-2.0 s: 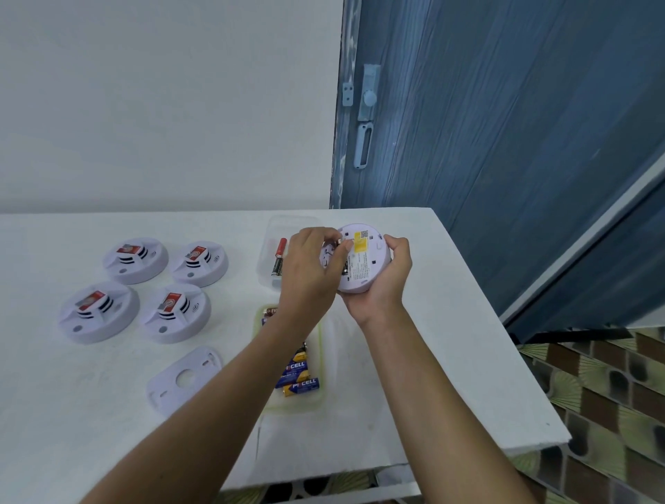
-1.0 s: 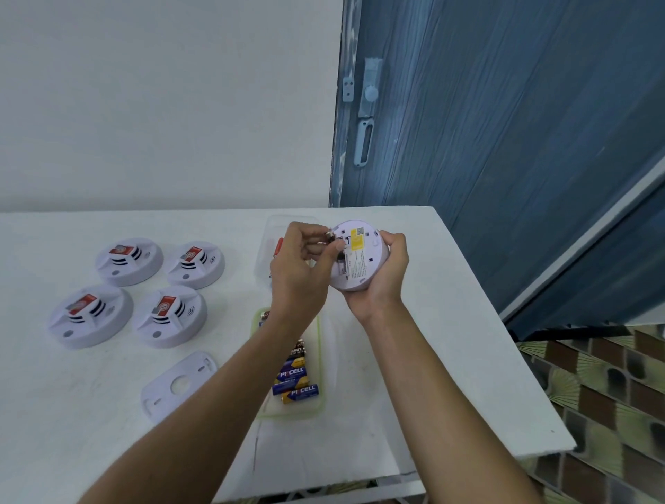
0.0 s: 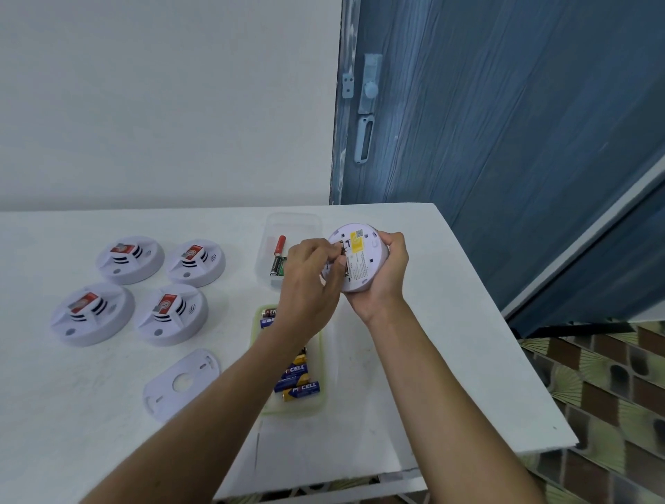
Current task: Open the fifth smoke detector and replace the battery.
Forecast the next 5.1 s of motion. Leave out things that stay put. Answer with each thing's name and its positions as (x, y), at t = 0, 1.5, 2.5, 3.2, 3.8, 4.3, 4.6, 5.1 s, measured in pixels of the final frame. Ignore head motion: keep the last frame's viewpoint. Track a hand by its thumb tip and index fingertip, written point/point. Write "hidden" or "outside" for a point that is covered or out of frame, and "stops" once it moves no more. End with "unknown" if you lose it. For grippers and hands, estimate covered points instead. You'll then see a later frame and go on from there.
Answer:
white round smoke detector: (354, 257) (345, 249) (277, 266) (232, 291) (209, 293) (202, 295) (204, 294) (211, 294)
white detector mounting plate: (182, 383) (182, 383) (182, 383) (175, 385) (86, 319) (120, 298) (159, 302) (161, 287)
black AA battery: hidden (311, 220) (249, 273) (211, 299) (186, 300) (187, 303) (188, 305) (189, 309)
left hand: (337, 259)/(336, 255) (315, 226)/(320, 216) (252, 290)/(237, 290) (197, 399)/(190, 351) (94, 308)/(106, 274) (166, 302)/(128, 258) (199, 313)/(166, 257) (151, 287)/(164, 269)
right hand: (372, 233)/(345, 231) (368, 228)/(344, 227) (295, 241)/(267, 243) (249, 264)/(224, 261) (229, 263)/(195, 263) (222, 263)/(176, 266) (213, 263)/(173, 262) (225, 260)/(190, 263)

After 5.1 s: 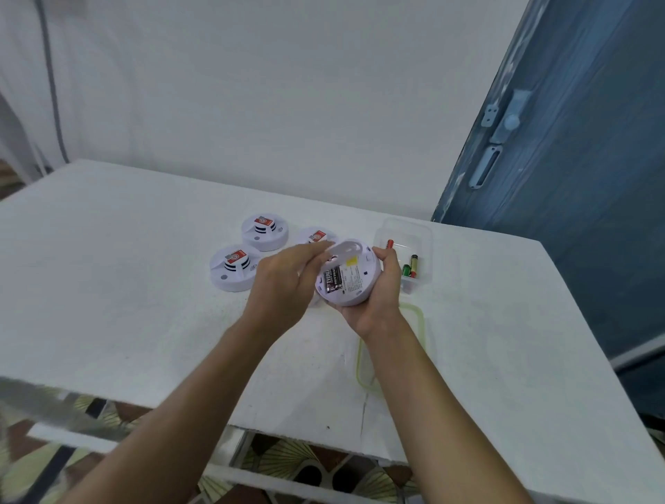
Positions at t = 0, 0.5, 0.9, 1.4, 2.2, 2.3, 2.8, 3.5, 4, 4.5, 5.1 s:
white round smoke detector: (348, 273) (347, 271) (344, 267) (337, 269) (338, 269) (337, 270) (338, 266) stops
white detector mounting plate: (339, 255) (334, 266) (330, 263) stops
left hand: (320, 254)/(327, 243) (349, 276)/(330, 237) (348, 268)/(321, 228) (348, 269)/(328, 243) (346, 271)/(327, 235) (346, 274)/(326, 236) (345, 272)/(327, 233) (341, 274)/(325, 230) (341, 277)/(327, 238) (335, 286)/(324, 239) (335, 283)/(314, 233)
right hand: (367, 247)/(338, 243) (362, 244)/(329, 241) (359, 240)/(326, 240) (349, 240)/(315, 239) (349, 240)/(317, 241) (348, 240)/(316, 241) (353, 236)/(322, 237) (353, 228)/(331, 231) (352, 230)/(325, 236) (338, 233)/(317, 235) (354, 236)/(324, 237)

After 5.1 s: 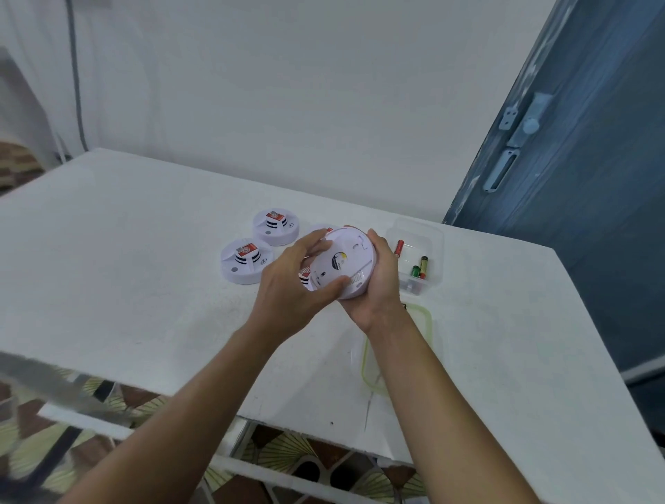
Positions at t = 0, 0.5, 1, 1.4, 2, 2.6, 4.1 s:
white round smoke detector: (344, 263) (335, 262) (317, 255) (325, 278) (319, 278) (313, 253) (300, 246)
white detector mounting plate: (339, 260) (333, 251) (324, 264) (317, 275) (311, 273) (273, 236) (288, 241)
left hand: (345, 280)/(327, 229) (334, 289)/(329, 246) (306, 268)/(308, 242) (327, 287)/(320, 249) (327, 287)/(321, 242) (280, 242)/(277, 229) (303, 238)/(278, 212)
right hand: (365, 234)/(336, 233) (361, 241)/(326, 241) (342, 231)/(318, 240) (334, 245)/(314, 249) (336, 245)/(311, 246) (338, 227)/(319, 218) (317, 227)/(303, 209)

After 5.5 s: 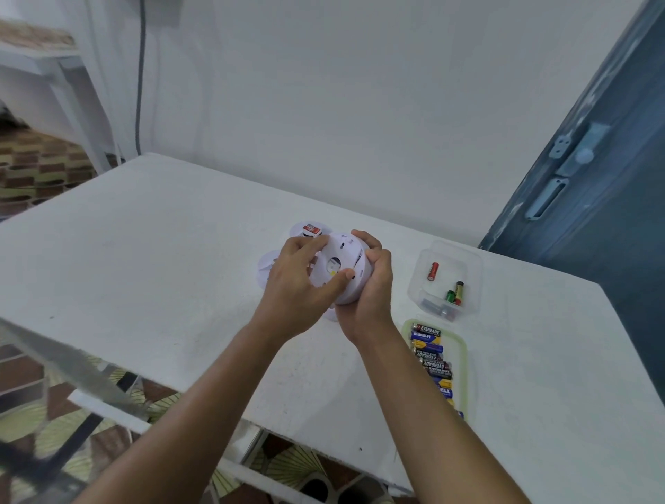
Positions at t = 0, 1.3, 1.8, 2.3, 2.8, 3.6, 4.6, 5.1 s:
white round smoke detector: (342, 269) (355, 266) (327, 263) (312, 268) (302, 275) (272, 278) (262, 252) (263, 250)
white detector mounting plate: (334, 264) (353, 254) hidden hidden hidden hidden hidden hidden
left hand: (347, 270)/(328, 236) (347, 286)/(348, 257) (304, 253)/(313, 247) (283, 243)/(305, 255) (280, 261)/(286, 263) (239, 249)/(251, 261) (224, 243)/(233, 252) (225, 239)/(235, 245)
right hand: (360, 249)/(348, 233) (380, 239)/(356, 232) (350, 240)/(330, 247) (333, 253)/(325, 262) (319, 248)/(317, 248) (275, 250)/(265, 243) (272, 237)/(264, 227) (275, 235)/(263, 225)

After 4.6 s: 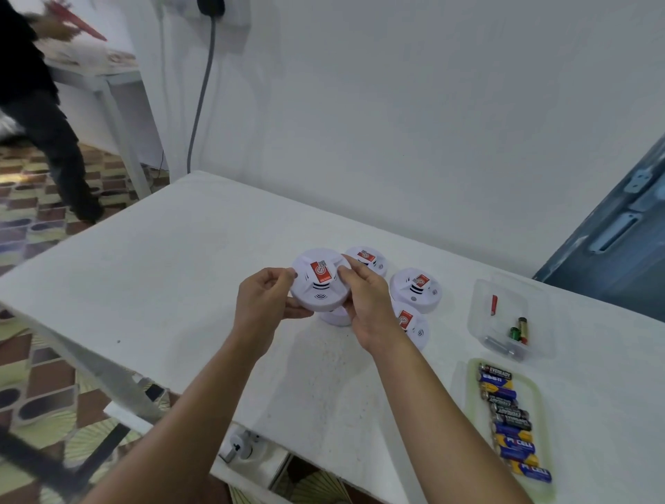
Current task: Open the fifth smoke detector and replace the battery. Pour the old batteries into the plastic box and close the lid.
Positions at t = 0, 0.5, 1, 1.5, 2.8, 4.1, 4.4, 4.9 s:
white round smoke detector: (320, 280) (320, 277) (304, 277) (301, 264) stops
green-rimmed plastic lid: (511, 428) (511, 428) (511, 428) (511, 428) (511, 428) (492, 418) (495, 395) (496, 321)
bunch of blue and black batteries: (510, 421) (510, 421) (510, 421) (510, 421) (510, 421) (510, 421) (519, 402) (519, 325)
left hand: (293, 273)/(299, 282) (291, 269)/(300, 274) (283, 258)/(293, 264) (283, 247)/(279, 252) (342, 253)/(347, 240) (463, 368)/(450, 365) (464, 354)/(463, 355) (463, 301)/(453, 298)
right hand: (339, 269)/(330, 257) (341, 265)/(329, 255) (342, 264)/(337, 249) (325, 273)/(320, 260) (373, 257)/(361, 241) (525, 398)/(542, 405) (531, 365)/(536, 363) (538, 337)/(535, 333)

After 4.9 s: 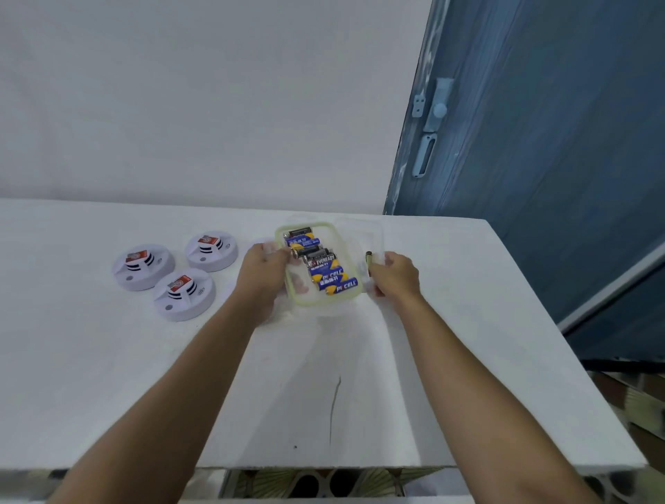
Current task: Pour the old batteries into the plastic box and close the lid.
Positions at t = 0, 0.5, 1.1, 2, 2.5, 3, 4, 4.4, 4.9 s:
green-rimmed plastic lid: (319, 264) (310, 236) (335, 236) (352, 253) (362, 249) (349, 272) stops
clear plastic box: (355, 255) (351, 269) (348, 275) (348, 287) stops
bunch of blue and black batteries: (319, 262) (318, 234) (342, 235) (355, 286) (355, 286) (355, 286) (358, 266) stops
left hand: (289, 256)/(285, 255) (291, 222)/(276, 224) (318, 231)/(309, 221) (309, 258)/(321, 247) (307, 262)/(310, 215) (331, 263)/(302, 259) (331, 261)/(307, 250) (326, 261)/(321, 262) (326, 261)/(322, 266)
right hand: (372, 264)/(375, 262) (376, 282)/(369, 287) (370, 279)/(364, 279) (386, 275)/(379, 287) (392, 248)/(384, 243) (375, 259)/(383, 261) (368, 262)/(387, 259) (367, 262)/(389, 260) (374, 260)/(375, 284)

